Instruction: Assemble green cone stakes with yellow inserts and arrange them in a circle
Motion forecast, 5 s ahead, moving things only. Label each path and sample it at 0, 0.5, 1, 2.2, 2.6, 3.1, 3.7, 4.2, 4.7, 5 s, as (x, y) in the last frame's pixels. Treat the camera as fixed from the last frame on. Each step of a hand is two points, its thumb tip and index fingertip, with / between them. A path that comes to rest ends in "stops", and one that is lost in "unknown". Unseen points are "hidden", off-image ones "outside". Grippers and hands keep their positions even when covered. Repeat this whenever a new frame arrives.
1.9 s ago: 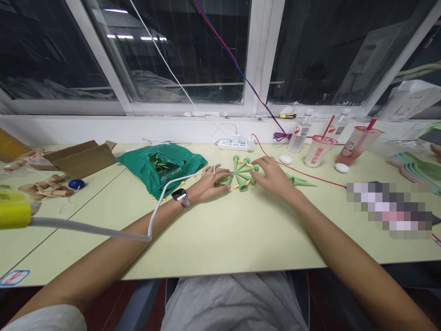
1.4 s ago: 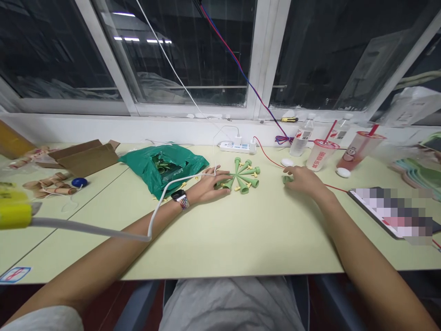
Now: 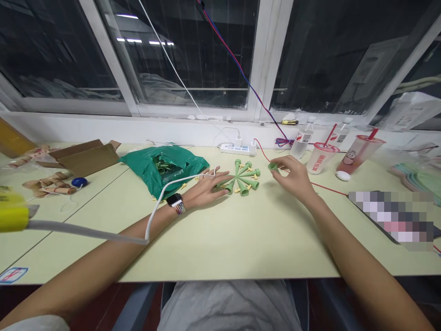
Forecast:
green cone stake: (275, 167) (236, 186) (209, 173) (180, 160) (176, 157) (173, 156) (172, 156) (173, 156) (175, 158) (184, 163)
small yellow insert: hidden hidden hidden hidden hidden hidden (158, 207) (169, 210) (171, 208) (181, 212)
left hand: (229, 191)/(234, 177) (235, 186)/(240, 171) (213, 169)/(216, 158) (180, 156)/(184, 145) (176, 154)/(179, 141) (173, 152)/(174, 139) (172, 152)/(174, 140) (173, 153)/(175, 141) (175, 155)/(177, 142) (184, 159)/(186, 148)
right hand: (274, 171)/(271, 164) (241, 178)/(240, 171) (223, 169)/(223, 168) (168, 205)/(165, 203) (165, 211)/(163, 212) (155, 211)/(152, 204) (165, 205)/(162, 205) (174, 209)/(167, 205) (173, 207)/(171, 207) (185, 212)/(180, 211)

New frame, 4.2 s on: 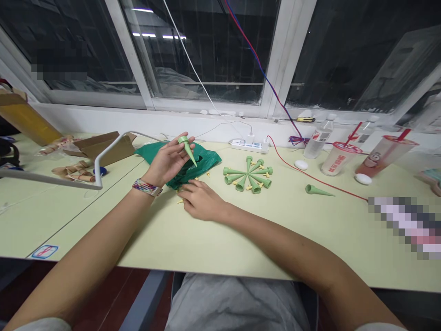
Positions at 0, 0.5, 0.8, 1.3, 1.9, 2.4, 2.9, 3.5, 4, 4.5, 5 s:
green cone stake: (187, 149) (189, 151) (198, 156) (208, 166) (215, 173) (213, 169) (222, 182) (223, 184) (227, 187) (227, 188) (226, 184)
small yellow insert: (181, 201) (183, 200) (193, 204) (201, 215) (209, 212) (230, 188) (230, 179) (229, 181) (231, 183) (231, 184) (232, 181)
left hand: (186, 146)/(189, 134) (189, 148)/(191, 135) (197, 152)/(200, 141) (209, 161)/(214, 151) (216, 168)/(221, 159) (213, 165)/(218, 156) (222, 177)/(228, 166) (225, 180)/(226, 171) (227, 185)/(225, 176) (228, 185)/(226, 178) (228, 182)/(224, 173)
right hand: (185, 201)/(178, 197) (185, 199)/(182, 199) (197, 205)/(191, 204) (205, 217)/(200, 217) (208, 216)/(211, 214) (229, 191)/(226, 188) (232, 180)/(231, 179) (232, 183)/(230, 183) (231, 184)/(233, 185) (230, 185)/(234, 186) (229, 182)/(233, 182)

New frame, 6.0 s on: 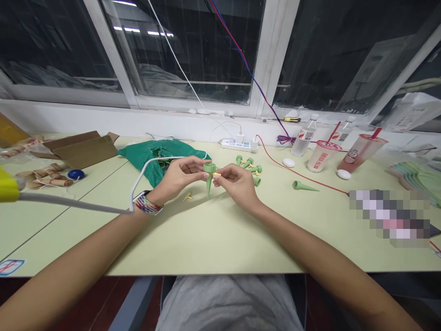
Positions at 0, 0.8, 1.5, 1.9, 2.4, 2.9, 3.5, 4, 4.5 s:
green cone stake: (209, 177) (191, 163) (216, 183) (217, 191) stops
small yellow insert: (216, 175) (197, 159) (223, 178) (223, 184) (225, 184) (226, 185) (227, 187) (229, 190) (224, 188)
small yellow insert: hidden hidden (234, 177) (226, 185) (229, 185) (228, 185) (229, 187) (231, 191) (226, 187)
left hand: (210, 175)/(209, 164) (192, 157)/(196, 144) (220, 178)/(217, 171) (226, 185)/(219, 177) (226, 185)/(219, 176) (227, 185)/(219, 174) (227, 187)/(220, 175) stops
right hand: (215, 176)/(217, 175) (199, 176)/(195, 176) (234, 179)/(236, 177) (230, 187)/(227, 187) (232, 187)/(232, 186) (237, 182)/(233, 183) (239, 180)/(244, 196) (236, 186)/(239, 198) (228, 186)/(232, 198)

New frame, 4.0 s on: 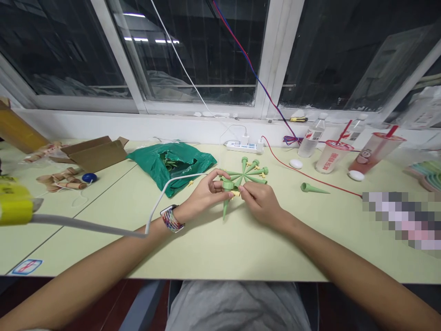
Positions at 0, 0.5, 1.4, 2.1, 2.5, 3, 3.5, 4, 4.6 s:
green cone stake: (227, 196) (225, 194) (229, 190) (227, 195) (228, 187) (228, 193) (230, 191) (233, 168) (228, 161)
left hand: (234, 194)/(228, 180) (233, 191)/(226, 177) (232, 198)/(230, 183) (236, 192)/(227, 179) (230, 191)/(227, 182) (235, 192)/(228, 181) (235, 189)/(226, 180) (232, 170)/(224, 162) (227, 157)/(221, 158)
right hand: (242, 188)/(245, 201) (234, 188)/(238, 200) (233, 182)/(241, 201) (234, 188)/(241, 202) (233, 181)/(245, 197) (234, 184)/(241, 199) (232, 181)/(241, 194) (238, 181)/(244, 193) (264, 167)/(263, 174)

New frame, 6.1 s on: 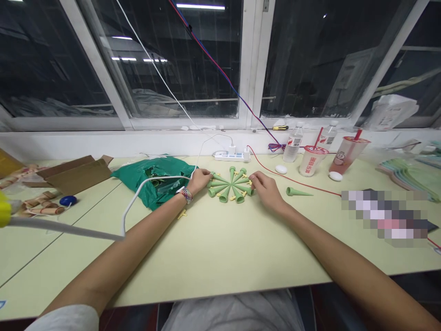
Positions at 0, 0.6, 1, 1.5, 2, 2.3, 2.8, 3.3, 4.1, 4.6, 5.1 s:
green cone stake: (297, 192) (297, 192) (297, 192) (292, 191) (263, 195) (204, 201) (161, 170) (179, 183) (208, 201) (210, 201) (212, 206)
small yellow insert: (182, 214) (182, 214) (182, 214) (182, 214) (182, 214) (182, 214) (182, 214) (195, 215) (220, 196) (219, 196) (219, 204)
left hand: (214, 176)/(213, 178) (214, 175)/(214, 177) (214, 175)/(214, 174) (211, 172)/(211, 167) (209, 169)/(210, 164) (213, 183)/(213, 179) (177, 162)/(175, 161) (189, 170)/(195, 165) (215, 196)/(221, 179) (216, 199)/(223, 184) (218, 205)/(226, 190)
right hand: (252, 175)/(252, 183) (251, 177)/(251, 184) (271, 169)/(267, 167) (290, 194)/(284, 182) (263, 178)/(263, 174) (210, 183)/(216, 181) (189, 209)/(185, 209) (199, 216)/(195, 220) (226, 196)/(222, 196) (229, 199)/(219, 200) (227, 204)/(220, 208)

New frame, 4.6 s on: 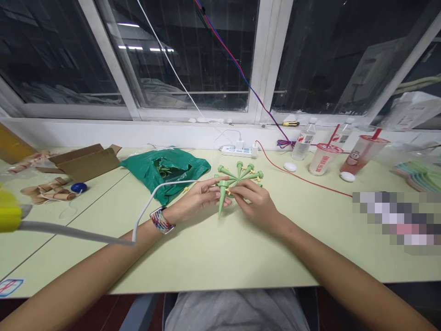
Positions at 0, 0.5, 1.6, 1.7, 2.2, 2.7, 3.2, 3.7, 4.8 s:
green cone stake: (223, 195) (224, 200) (227, 202) (227, 202) (217, 187) (192, 165) (197, 170) (220, 196) (224, 200)
small yellow insert: (228, 190) (227, 198) (229, 195) (230, 196) (222, 184) (197, 160) (204, 166) (227, 191) (229, 198)
small yellow insert: (186, 188) (186, 188) (186, 188) (186, 188) (188, 196) (191, 204) (193, 211) (236, 191) (232, 197)
left hand: (224, 193)/(231, 178) (226, 199)/(233, 184) (227, 198)/(230, 185) (227, 199)/(230, 186) (217, 186)/(220, 174) (192, 161)/(191, 147) (199, 166)/(200, 154) (224, 191)/(222, 183) (231, 196)/(225, 187)
right hand: (237, 194)/(227, 194) (234, 199)/(227, 203) (228, 197)/(232, 197) (228, 198)/(232, 198) (222, 194)/(221, 189) (190, 197)/(187, 193) (197, 213)/(193, 213) (236, 193)/(238, 192) (234, 195)/(234, 203)

